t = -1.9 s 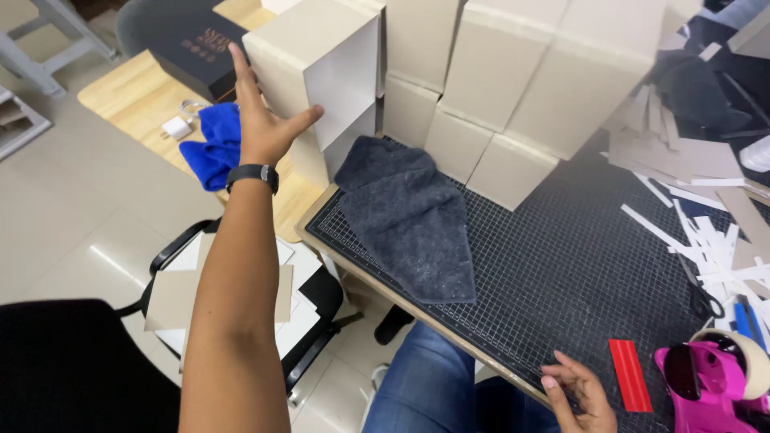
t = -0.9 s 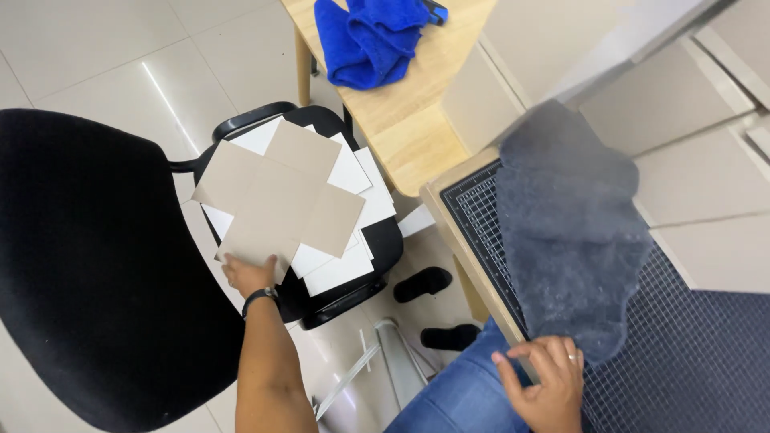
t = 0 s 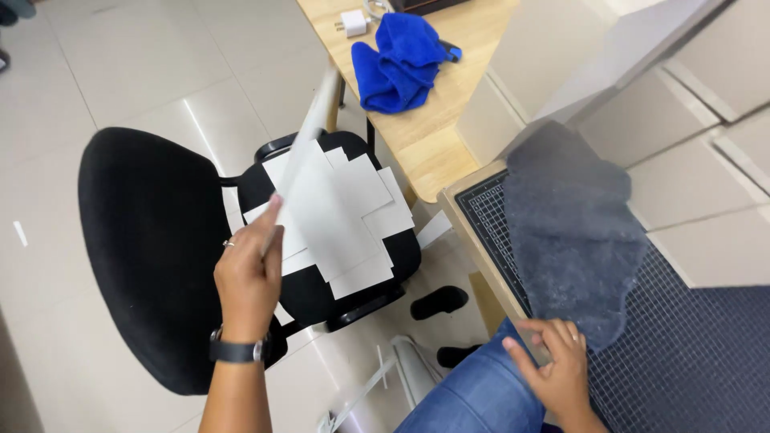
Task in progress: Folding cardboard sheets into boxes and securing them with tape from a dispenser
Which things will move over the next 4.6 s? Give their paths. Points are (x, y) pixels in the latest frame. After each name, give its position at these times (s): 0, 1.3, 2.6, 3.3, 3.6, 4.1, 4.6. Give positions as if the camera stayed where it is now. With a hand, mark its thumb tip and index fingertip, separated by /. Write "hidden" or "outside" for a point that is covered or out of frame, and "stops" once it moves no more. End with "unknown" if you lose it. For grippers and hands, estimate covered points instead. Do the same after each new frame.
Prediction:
cross-shaped cardboard sheet: (301, 150) outside outside outside outside outside outside
left hand: (275, 234)/(276, 202) (702, 391)/(685, 374) outside outside outside outside outside
right hand: (509, 343)/(516, 327) outside outside outside outside outside outside

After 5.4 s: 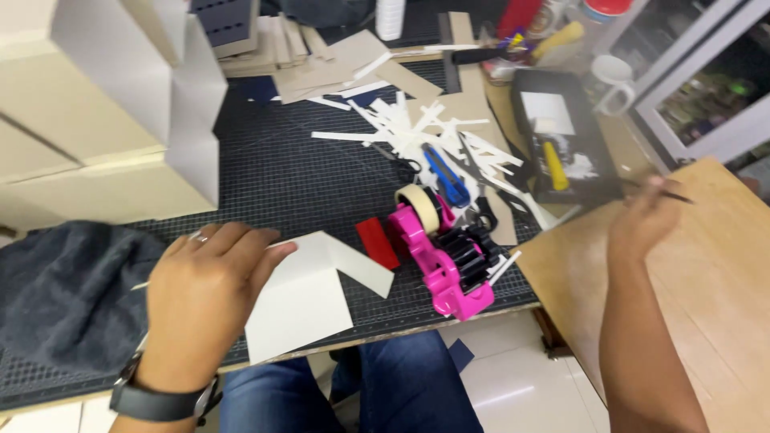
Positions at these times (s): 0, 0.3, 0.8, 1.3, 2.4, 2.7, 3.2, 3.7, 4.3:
cross-shaped cardboard sheet: (295, 286) (279, 296) (268, 302) stops
thin brown glue brush: (650, 189) (599, 251) (421, 258) (422, 257) (448, 253) (458, 252) (481, 271) (469, 259) (471, 257)
left hand: (292, 247)/(266, 251) (288, 247)/(253, 263) stops
right hand: (662, 179)/(645, 183) (581, 238)/(581, 239) (428, 255)/(410, 255) (425, 251)/(408, 253) (466, 242)/(450, 249) (476, 239)/(459, 247) (503, 259)/(483, 267) (492, 254)/(463, 255) (491, 241)/(473, 254)

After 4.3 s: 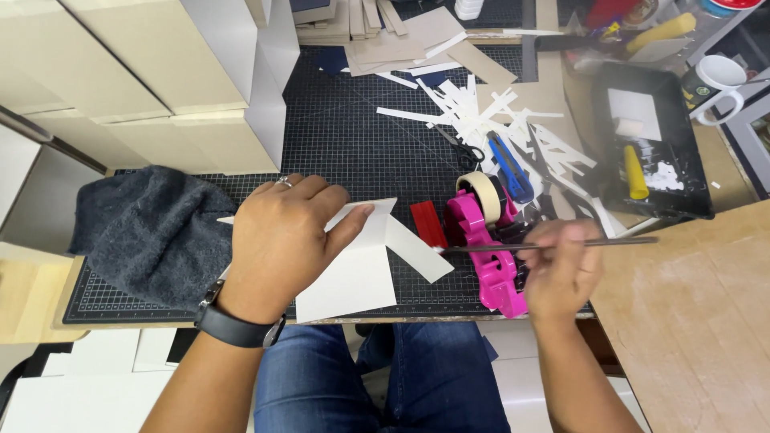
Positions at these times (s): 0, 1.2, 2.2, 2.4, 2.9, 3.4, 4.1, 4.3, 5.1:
cross-shaped cardboard sheet: (346, 255) (353, 252) (364, 250) (364, 250) (365, 248) (368, 246) (357, 257) (347, 258) (336, 242)
thin brown glue brush: (545, 244) (542, 246) (572, 258) (561, 257) (542, 245) (740, 227) (675, 220) stops
left hand: (368, 207)/(334, 219) (368, 204)/(340, 212) (365, 203)/(340, 206) (367, 205)/(339, 211) (367, 202)/(340, 206) (367, 199)/(336, 203) (364, 218)/(358, 207) (365, 223)/(358, 208) (352, 242)/(358, 236)
right hand: (574, 230)/(548, 242) (573, 236)/(545, 244) (606, 253)/(576, 256) (590, 244)/(563, 256) (570, 238)/(545, 242) (754, 219)/(730, 209) (474, 319)/(484, 284) (420, 328)/(422, 276) (380, 326)/(405, 259)

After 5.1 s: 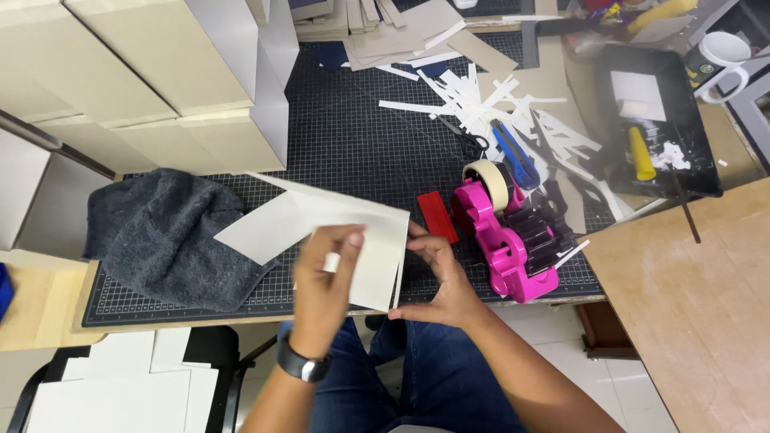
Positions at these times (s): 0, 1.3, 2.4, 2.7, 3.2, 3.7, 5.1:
cross-shaped cardboard sheet: (343, 235) (336, 243) (342, 245) (345, 237) (335, 218) (337, 222) (334, 225)
left hand: (358, 233)/(364, 227) (225, 302)/(240, 289) (342, 224)/(366, 156) (347, 213)/(380, 184) (356, 255)/(380, 211) (360, 268)/(389, 223) (359, 276)/(386, 228)
right hand: (390, 316)/(412, 249) (395, 310)/(413, 249) (384, 300)/(400, 238) (387, 302)/(400, 230) (381, 291)/(404, 223) (379, 289)/(402, 233) (378, 293)/(398, 238)

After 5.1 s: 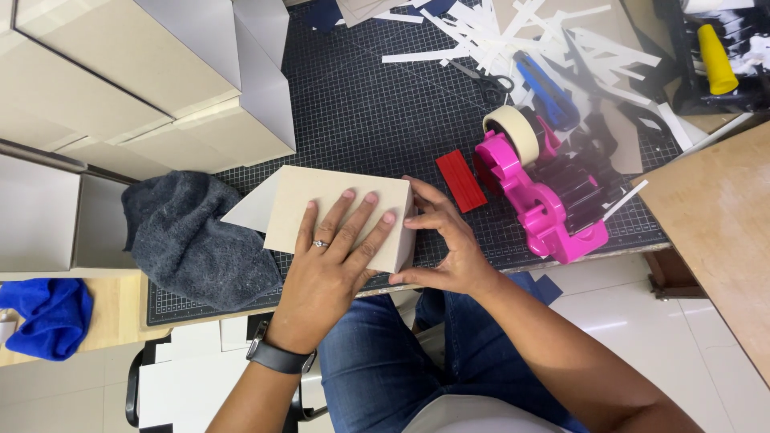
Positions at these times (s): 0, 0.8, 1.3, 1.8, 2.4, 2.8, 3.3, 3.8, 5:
left hand: (374, 266)/(392, 215) (394, 276)/(391, 217) (393, 275)/(392, 217) (395, 279)/(392, 218) (393, 277)/(389, 217) (391, 272)/(388, 210) stops
right hand: (394, 284)/(407, 224) (392, 283)/(411, 178) (392, 283)/(410, 180) (392, 281)/(410, 182) (391, 279)/(408, 181) (390, 271)/(407, 175) (392, 271)/(406, 175) (390, 272)/(409, 175) (392, 273)/(406, 221)

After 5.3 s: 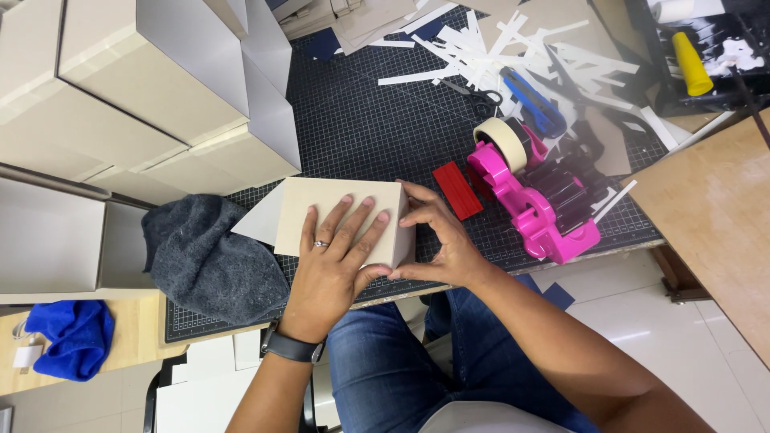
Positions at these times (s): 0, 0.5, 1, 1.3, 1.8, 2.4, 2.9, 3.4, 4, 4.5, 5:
piece of masking tape: hidden hidden hidden hidden hidden hidden hidden (575, 221) (569, 210) (502, 226) (399, 249)
left hand: (394, 271)/(390, 215) (386, 263)/(391, 216) (381, 252)/(389, 231) (381, 252)/(391, 233) (386, 259)/(395, 232) (410, 268)/(390, 229) (408, 266)/(387, 229) (411, 266)/(389, 230) (412, 266)/(389, 230) (399, 270)/(386, 231) (372, 247)/(384, 228)
right hand: (391, 275)/(403, 225) (391, 275)/(402, 224) (390, 276)/(404, 223) (391, 278)/(403, 224) (392, 276)/(403, 223) (391, 276)/(403, 224) (602, 148)/(595, 151) (566, 143)/(558, 160) (582, 200)/(588, 203) (512, 234)/(513, 227) (411, 251)/(404, 248)

